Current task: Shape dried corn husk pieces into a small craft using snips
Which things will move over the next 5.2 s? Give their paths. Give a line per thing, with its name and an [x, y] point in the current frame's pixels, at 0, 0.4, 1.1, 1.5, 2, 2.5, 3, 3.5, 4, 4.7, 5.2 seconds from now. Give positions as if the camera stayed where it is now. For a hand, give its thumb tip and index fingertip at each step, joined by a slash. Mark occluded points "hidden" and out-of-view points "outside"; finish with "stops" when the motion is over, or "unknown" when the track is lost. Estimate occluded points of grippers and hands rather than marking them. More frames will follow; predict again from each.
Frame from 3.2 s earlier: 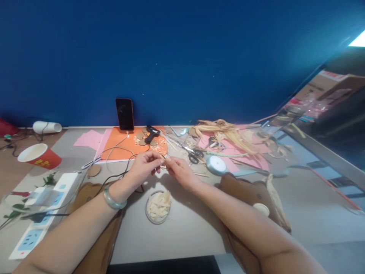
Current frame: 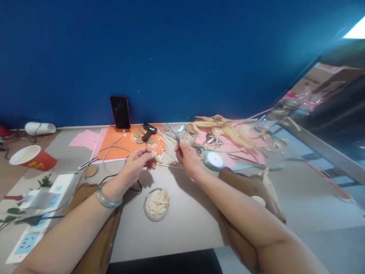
small black thread snips: [178, 141] [175, 149] [171, 153] [172, 150] [170, 151] [170, 153] [170, 153] [176, 148] [171, 152] [164, 158] [164, 159]
small pale corn husk piece: [156, 157] [165, 195] hidden hidden hidden hidden hidden hidden hidden hidden hidden
small pale corn husk piece: hidden hidden [159, 160] [156, 152] [157, 152] [159, 155] [157, 152] [155, 151] [163, 158] [160, 156] [160, 157]
left hand: [157, 155]/[154, 158] [161, 198]/[160, 200] [156, 162]/[161, 164] [155, 152]/[156, 149] [155, 152]/[155, 147] [160, 153]/[156, 154] [156, 149]/[154, 151] [157, 153]/[155, 152] [164, 164]/[163, 165] [163, 157]/[159, 160] [163, 157]/[159, 160]
right hand: [180, 139]/[177, 151] [170, 153]/[170, 154] [167, 156]/[166, 157] [166, 156]/[164, 153] [161, 157]/[164, 159] [161, 157]/[165, 161] [161, 157]/[166, 161] [167, 152]/[171, 156] [163, 157]/[166, 160] [165, 153]/[165, 165] [165, 153]/[165, 166]

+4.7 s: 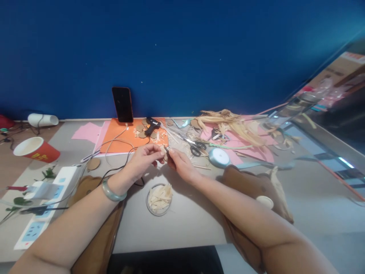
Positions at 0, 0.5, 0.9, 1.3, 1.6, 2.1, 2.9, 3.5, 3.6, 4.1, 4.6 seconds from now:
small black thread snips: [168, 153] [168, 154] [167, 154] [167, 154] [167, 154] [167, 154] [169, 153] [175, 149] [175, 149] [171, 147] [167, 152]
left hand: [167, 152]/[163, 155] [167, 153]/[163, 155] [168, 153]/[163, 155] [168, 153]/[163, 156] [168, 153]/[162, 155] [168, 152]/[163, 155] [167, 153]/[162, 156] [165, 153]/[160, 152] [164, 150]/[159, 145] [164, 149]/[159, 151] [164, 146]/[159, 149]

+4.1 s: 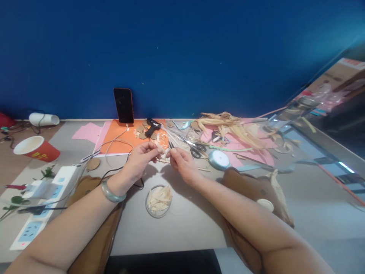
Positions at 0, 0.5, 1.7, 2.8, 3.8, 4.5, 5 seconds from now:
small black thread snips: [171, 148] [167, 153] stops
left hand: [164, 149]/[159, 152] [164, 147]/[159, 150] [165, 148]/[159, 152] [168, 153]/[163, 157] [171, 155]/[166, 161] stops
right hand: [171, 148]/[169, 157] [169, 149]/[167, 161] [169, 149]/[167, 163] [171, 147]/[171, 161] [169, 148]/[173, 164] stops

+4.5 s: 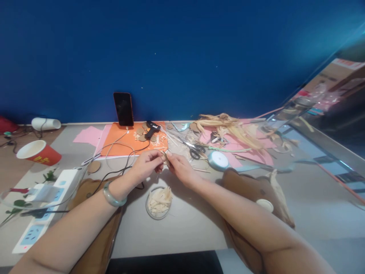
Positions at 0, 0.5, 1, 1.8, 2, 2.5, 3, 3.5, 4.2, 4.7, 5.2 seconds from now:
small black thread snips: [167, 158] [167, 157] [167, 156] [173, 153] [173, 151] [176, 150] [173, 148] [167, 156] [165, 157] [165, 157] [174, 146]
small pale corn husk piece: [164, 158] [164, 157] [164, 157] [163, 155] [163, 156] [167, 156] [167, 158] [162, 155] [161, 155] [162, 156] [167, 194]
left hand: [169, 156]/[162, 162] [169, 157]/[162, 163] [169, 158]/[163, 163] [162, 149]/[160, 158] [164, 153]/[159, 156] [168, 163]/[165, 164] [168, 161]/[165, 163] [166, 156]/[160, 157] [165, 157]/[160, 158] [165, 157]/[161, 158] [159, 196]/[160, 200]
right hand: [167, 151]/[172, 167] [167, 151]/[172, 167] [168, 149]/[172, 165] [164, 156]/[168, 162] [167, 154]/[172, 161] [168, 152]/[173, 159] [173, 148]/[170, 158] [169, 151]/[166, 164] [167, 152]/[163, 166] [167, 152]/[166, 165] [177, 143]/[173, 156]

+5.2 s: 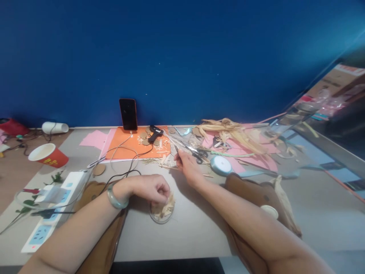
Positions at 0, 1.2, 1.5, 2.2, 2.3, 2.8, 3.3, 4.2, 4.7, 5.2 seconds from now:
small black thread snips: [177, 151] [177, 151] [178, 155] [176, 156] [177, 154] [176, 156] [176, 157] [176, 157] [176, 158] [171, 160]
left hand: [162, 200]/[163, 204] [161, 160]/[164, 161] [163, 152]/[160, 152] [163, 154]/[160, 154] [164, 156]/[160, 156] [169, 165]/[166, 167] [168, 165]/[166, 168] [171, 166]/[168, 170] [171, 167]/[166, 167] [168, 158]/[165, 161]
right hand: [179, 148]/[176, 160] [178, 149]/[176, 160] [169, 158]/[170, 156] [168, 159]/[172, 165] [170, 158]/[174, 164] [168, 159]/[173, 165] [168, 161]/[172, 164] [168, 160]/[172, 165] [168, 161]/[172, 165] [173, 154]/[172, 166]

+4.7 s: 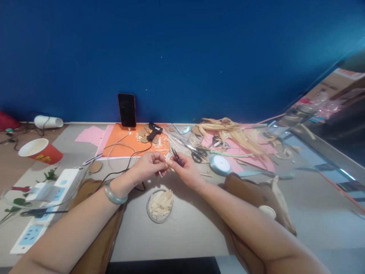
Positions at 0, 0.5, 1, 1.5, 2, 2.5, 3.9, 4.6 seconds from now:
small black thread snips: [176, 157] [172, 159] [170, 160] [169, 159] [169, 159] [168, 160] [179, 156] [180, 154]
left hand: [171, 165]/[166, 165] [168, 156]/[165, 159] [169, 156]/[165, 161] [169, 156]/[165, 160] [168, 156]/[164, 160] [168, 160]/[164, 161] [168, 164]/[163, 161] [163, 151]/[158, 144]
right hand: [168, 159]/[172, 164] [174, 152]/[172, 165] [172, 154]/[168, 165] [171, 154]/[168, 166] [171, 154]/[169, 165] [170, 156]/[169, 168] [168, 160]/[170, 163] [169, 157]/[173, 160]

